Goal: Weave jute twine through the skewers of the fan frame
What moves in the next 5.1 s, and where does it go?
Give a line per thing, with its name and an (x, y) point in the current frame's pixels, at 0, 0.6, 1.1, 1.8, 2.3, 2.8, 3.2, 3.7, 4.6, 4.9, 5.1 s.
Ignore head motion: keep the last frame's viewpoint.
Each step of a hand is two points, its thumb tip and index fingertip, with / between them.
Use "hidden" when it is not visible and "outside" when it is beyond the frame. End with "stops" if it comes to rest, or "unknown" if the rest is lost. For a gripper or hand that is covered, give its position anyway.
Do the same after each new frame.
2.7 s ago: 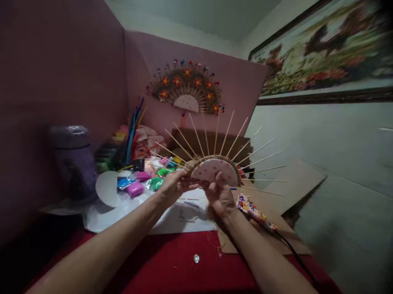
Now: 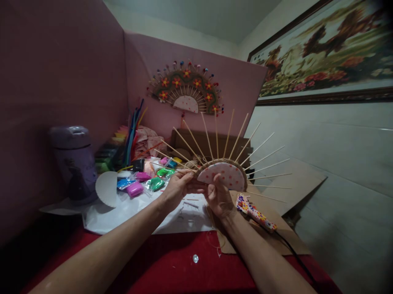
pink dotted fan frame with bare skewers: (221, 170) (221, 169) (222, 169) (223, 169) (222, 169) (215, 169) (214, 168) (216, 169) (204, 147) (200, 117) (207, 143)
left hand: (197, 173)/(195, 174) (189, 171)/(192, 171) (189, 172)/(191, 169) (192, 171)/(191, 170) (200, 178)/(198, 176) (201, 177)/(203, 181) (199, 177)/(197, 175) (195, 174)/(197, 173) (193, 155)/(193, 152) (195, 129)/(195, 124) (208, 155)/(214, 149)
right hand: (216, 172)/(208, 171) (219, 172)/(212, 171) (220, 172)/(216, 170) (220, 172)/(214, 172) (216, 173)/(208, 172) (214, 175)/(207, 174) (216, 170)/(209, 168) (216, 171)/(212, 172) (208, 175)/(201, 171) (206, 175)/(195, 174) (203, 176)/(190, 179)

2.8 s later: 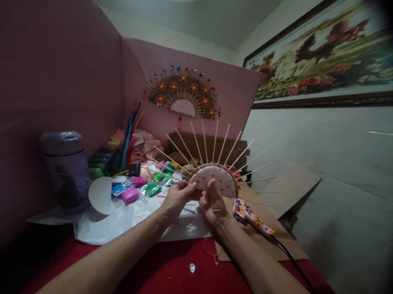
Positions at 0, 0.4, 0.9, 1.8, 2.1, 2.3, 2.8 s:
pink dotted fan frame with bare skewers: (212, 175) (212, 173) (213, 174) (201, 152) (196, 123) (204, 149) (188, 166)
left hand: (198, 183)/(201, 187) (196, 183)/(195, 181) (192, 179)/(194, 178) (190, 161)/(190, 158) (192, 135)/(192, 130) (205, 160)/(211, 154) (207, 176)/(207, 179)
right hand: (211, 181)/(204, 179) (213, 175)/(207, 173) (213, 176)/(209, 177) (205, 181)/(199, 176) (204, 180)/(192, 179) (200, 182)/(188, 185) (169, 228)/(167, 221)

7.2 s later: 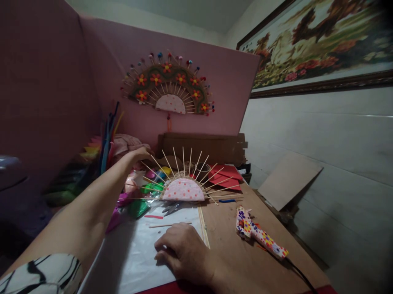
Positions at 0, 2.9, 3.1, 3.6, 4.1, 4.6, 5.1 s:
left hand: (157, 156)/(156, 155) (165, 136)/(165, 136) (188, 145)/(188, 145) (168, 131)/(164, 135) (175, 145)/(176, 145) (188, 195)/(195, 178) (188, 197)/(201, 183)
right hand: (156, 260)/(158, 253) (154, 259)/(156, 251) (155, 260)/(157, 249) (156, 259)/(158, 251) (155, 259)/(157, 251) (160, 254)/(156, 246) (160, 253)/(156, 246)

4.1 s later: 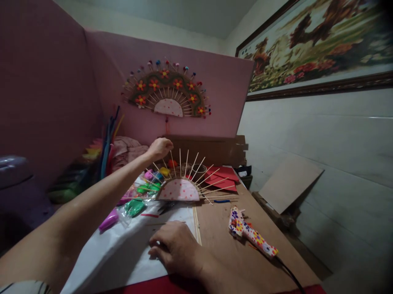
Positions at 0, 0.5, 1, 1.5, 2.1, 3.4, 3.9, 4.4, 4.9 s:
pink dotted fan frame with bare skewers: (178, 187) (178, 187) (182, 186) (182, 182) (157, 157) (176, 183) (175, 193) stops
ball of jute twine: hidden hidden hidden hidden (176, 181) (170, 202) (164, 203) (159, 203) (164, 221)
left hand: (172, 147)/(173, 147) (183, 195)/(191, 179) (184, 197)/(196, 183) (187, 191)/(195, 175) (165, 167)/(167, 142) (181, 198)/(188, 184) (169, 208)/(171, 191) (165, 211)/(160, 188) (167, 230)/(176, 208)
right hand: (149, 254)/(151, 247) (154, 250)/(151, 243) (154, 249)/(151, 243) (154, 250)/(148, 249) (181, 184)/(174, 174) (171, 221)/(177, 192) (171, 211)/(175, 196) (194, 191)/(189, 197) (225, 178)/(220, 179)

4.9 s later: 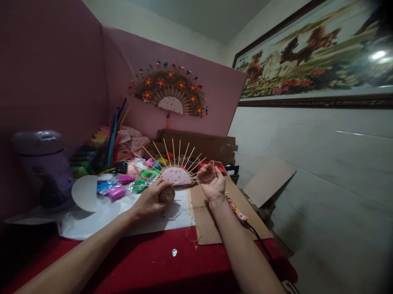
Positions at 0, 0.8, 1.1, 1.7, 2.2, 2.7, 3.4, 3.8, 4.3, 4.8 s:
ball of jute twine: (166, 194) hidden hidden (163, 200) (165, 198) hidden hidden hidden hidden (158, 207)
left hand: (167, 202)/(175, 185) (185, 182)/(186, 191) (178, 184)/(180, 190) (172, 182)/(175, 180) (174, 180)/(172, 183) (176, 184)/(174, 189) (175, 182)/(174, 187) (175, 183)/(175, 187) (174, 186)/(173, 192) (156, 169)/(157, 176)
right hand: (215, 165)/(212, 165) (207, 166)/(200, 165) (196, 170)/(192, 171) (176, 183)/(175, 184) (178, 181)/(180, 186) (178, 187)/(175, 188) (179, 184)/(178, 187) (178, 185)/(176, 186) (177, 189)/(174, 190) (181, 182)/(179, 184)

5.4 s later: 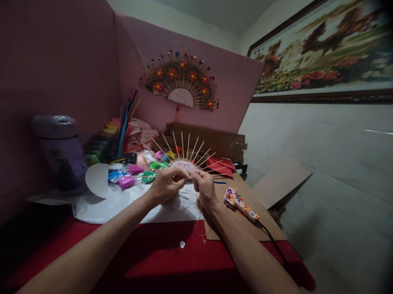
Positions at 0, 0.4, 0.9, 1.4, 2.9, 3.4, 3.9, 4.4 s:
ball of jute twine: (170, 198) (170, 198) (170, 198) (170, 198) (182, 180) (177, 181) (181, 181) (185, 176)
left hand: (186, 178)/(186, 182) (193, 191)/(183, 195) (184, 177)/(187, 179) (184, 178)/(187, 181) (181, 175)/(180, 173) (177, 174)/(177, 175) (173, 166)/(173, 166) (181, 176)/(181, 178)
right hand: (191, 171)/(192, 177) (191, 170)/(193, 178) (192, 169)/(191, 180) (192, 170)/(191, 178) (193, 171)/(191, 170) (180, 184)/(185, 182) (184, 180)/(189, 182) (189, 178)/(190, 179)

